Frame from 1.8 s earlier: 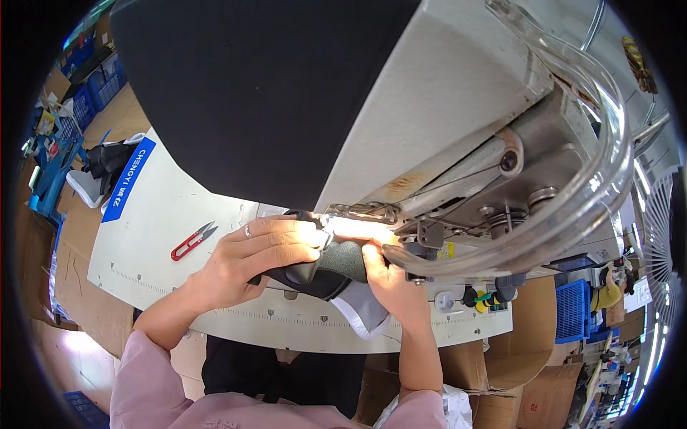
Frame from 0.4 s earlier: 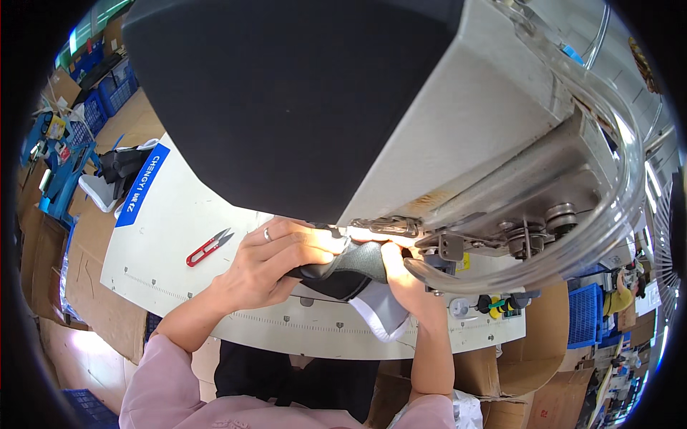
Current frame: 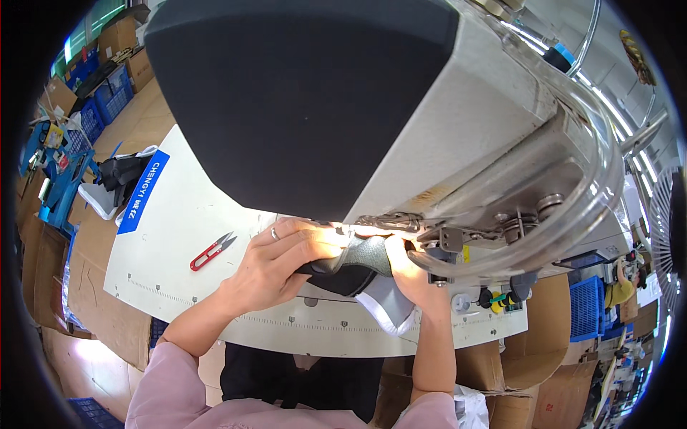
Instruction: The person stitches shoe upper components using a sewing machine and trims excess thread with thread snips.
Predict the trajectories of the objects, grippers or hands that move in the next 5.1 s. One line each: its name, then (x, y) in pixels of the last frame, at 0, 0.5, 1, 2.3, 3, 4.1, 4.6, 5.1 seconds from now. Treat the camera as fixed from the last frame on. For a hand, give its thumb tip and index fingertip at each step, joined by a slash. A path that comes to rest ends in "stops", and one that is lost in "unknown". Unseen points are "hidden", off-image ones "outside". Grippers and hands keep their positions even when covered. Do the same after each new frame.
black shoe upper with gray lining: (349, 270) (306, 278) (316, 242) (319, 254) (324, 248) (226, 216) (292, 302) (310, 288)
left hand: (301, 266)/(328, 249) (258, 246)/(256, 230) (309, 257)/(321, 247) (309, 266)/(321, 265) (309, 247)/(323, 252) (178, 136)/(167, 157) (302, 221)/(303, 221) (325, 220)/(331, 185)
right hand: (399, 244)/(395, 240) (374, 270)/(361, 278) (390, 192)/(389, 188) (385, 210)/(384, 210) (387, 206)/(386, 208) (240, 238)/(248, 224) (313, 287)/(325, 294) (342, 255)/(341, 257)

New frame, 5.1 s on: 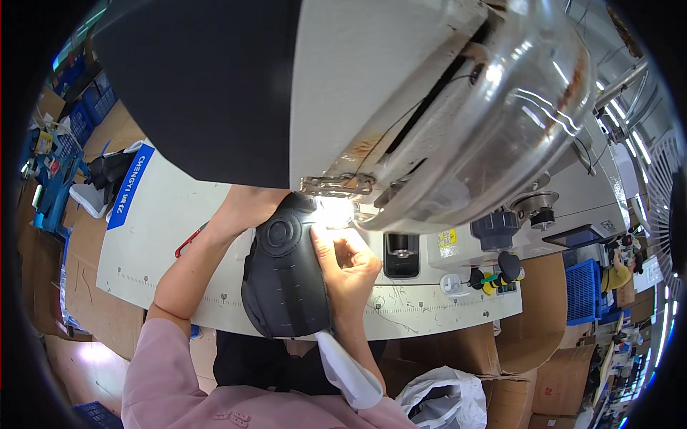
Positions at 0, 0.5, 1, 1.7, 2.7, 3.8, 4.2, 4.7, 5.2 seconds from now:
red thread snips: (190, 240) (190, 240) (190, 240) (190, 240) (234, 300) (225, 281) (203, 244) (185, 249) (185, 249)
black shoe upper with gray lining: (286, 268) (279, 269) (272, 267) (296, 254) (288, 279) (275, 294) (312, 305) (421, 405) hidden
left hand: (298, 198)/(303, 162) (297, 183)/(301, 162) (291, 172)/(296, 159) (285, 165)/(289, 153) (238, 305)/(232, 292) (227, 284)/(219, 272) (206, 253)/(203, 243) (192, 238)/(180, 216) (123, 223)/(113, 210)
right hand: (318, 234)/(317, 236) (312, 234)/(313, 239) (313, 232)/(312, 238) (340, 243)/(329, 252) (284, 311)/(281, 299) (272, 327)/(267, 317) (316, 341)/(314, 329) (400, 424)/(409, 422) (443, 338)/(446, 335)

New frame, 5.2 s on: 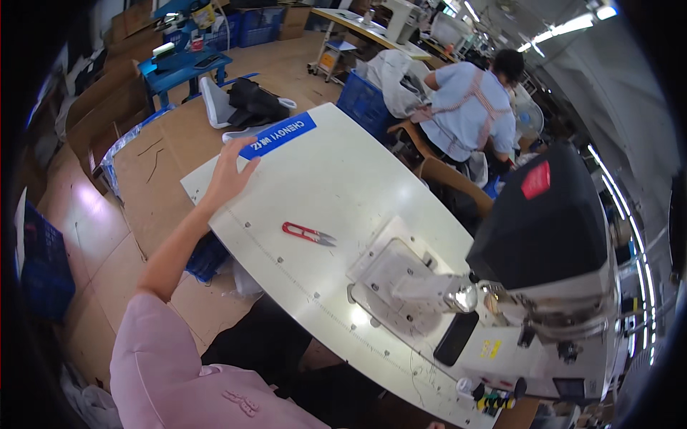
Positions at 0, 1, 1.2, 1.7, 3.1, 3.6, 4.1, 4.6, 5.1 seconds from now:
black shoe upper with gray lining: (252, 102) (205, 104) (228, 74) (382, 326) (430, 304) (430, 307) (430, 314) stops
left hand: (257, 161)/(255, 142) (195, 94)/(202, 80) (220, 139)/(230, 119) (365, 306)/(416, 299) (427, 291)/(451, 286) (431, 304)/(452, 290) (423, 297)/(447, 292) (420, 298)/(442, 292) (424, 302)/(446, 294)
right hand: (430, 421)/(431, 421) (392, 357)/(395, 347) (331, 300)/(316, 284) (396, 311)/(380, 314) (450, 325)/(459, 319) (451, 323)/(455, 302) (449, 318)/(457, 304) (446, 314)/(453, 304) (448, 318)/(452, 300)

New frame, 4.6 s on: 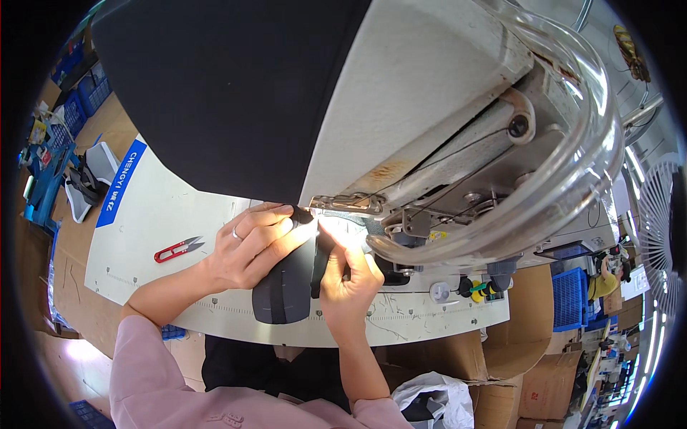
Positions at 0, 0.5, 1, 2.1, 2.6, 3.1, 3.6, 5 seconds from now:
black shoe upper with gray lining: (292, 270) (293, 271) (292, 270) (301, 253) (311, 238) (308, 236) (308, 235) (239, 212)
left hand: (285, 251)/(299, 231) (289, 253)/(301, 232) (281, 255)/(298, 238) (276, 246)/(297, 231) (279, 254)/(296, 244) (277, 251)/(295, 249) (277, 238)/(294, 239) (246, 245)/(234, 193)
right hand: (335, 247)/(333, 231) (342, 249)/(332, 226) (327, 250)/(339, 231) (326, 246)/(341, 229) (325, 266)/(342, 250) (327, 259)/(328, 259) (331, 252)/(329, 253) (253, 268)/(256, 247)

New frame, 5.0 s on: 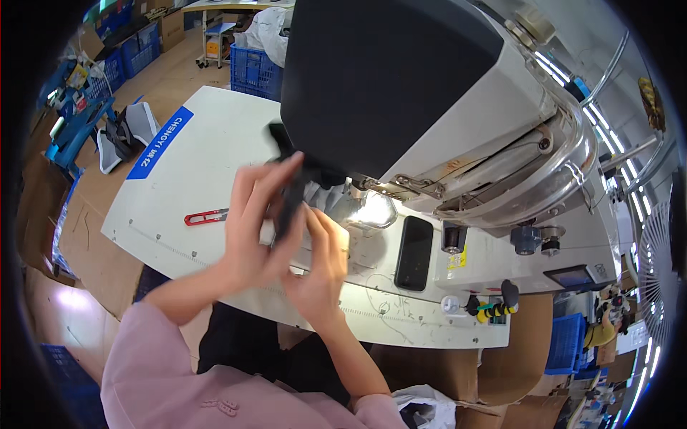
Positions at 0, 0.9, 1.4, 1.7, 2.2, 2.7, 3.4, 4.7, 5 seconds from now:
black shoe upper with gray lining: (294, 188) (266, 274) (317, 263) (317, 258) (316, 255) (315, 256) (337, 257) (345, 243) (347, 242)
left hand: (295, 219)/(300, 167) (198, 262)/(218, 238) (323, 227)/(322, 227) (322, 222)/(321, 227) (322, 219)/(320, 225) (321, 217)/(320, 223) (294, 318)/(328, 305) (288, 274)/(337, 266) (283, 273)/(333, 258)
right hand: (291, 243)/(302, 223) (354, 250)/(350, 238) (371, 229)/(394, 221) (369, 234)/(380, 224) (368, 230)/(371, 222) (368, 230)/(372, 221) (374, 266)/(366, 247) (385, 269)/(361, 254) (380, 271)/(357, 248)

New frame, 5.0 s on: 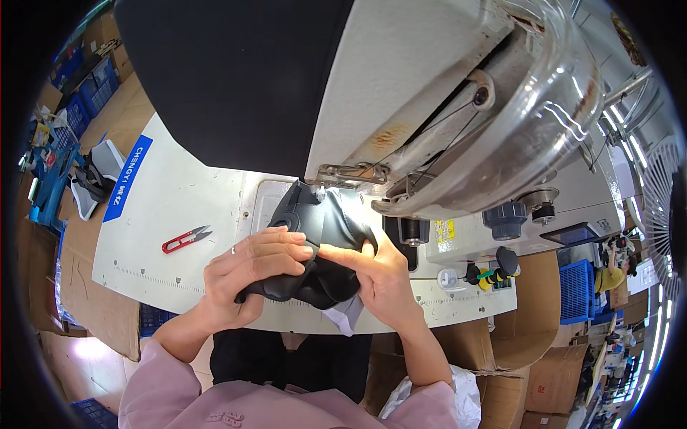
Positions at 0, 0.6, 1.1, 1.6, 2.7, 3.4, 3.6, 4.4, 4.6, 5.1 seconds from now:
black shoe upper with gray lining: (313, 241) (317, 246) (325, 242) (329, 232) (280, 281) (239, 171) (300, 206) (302, 224) stops
left hand: (254, 287)/(297, 264) (264, 273)/(303, 256) (261, 258)/(302, 238) (266, 245)/(304, 225) (226, 244)/(237, 236) (233, 154)/(237, 140) (286, 217)/(298, 203) (286, 240)/(296, 234) (285, 237)/(295, 231) (287, 225)/(293, 224)
right hand: (359, 263)/(326, 245) (363, 246)/(342, 234) (371, 221)/(369, 214) (371, 224)/(382, 227) (300, 282)/(311, 226) (371, 197)/(375, 193) (364, 176)/(367, 174) (361, 193)/(364, 191) stops

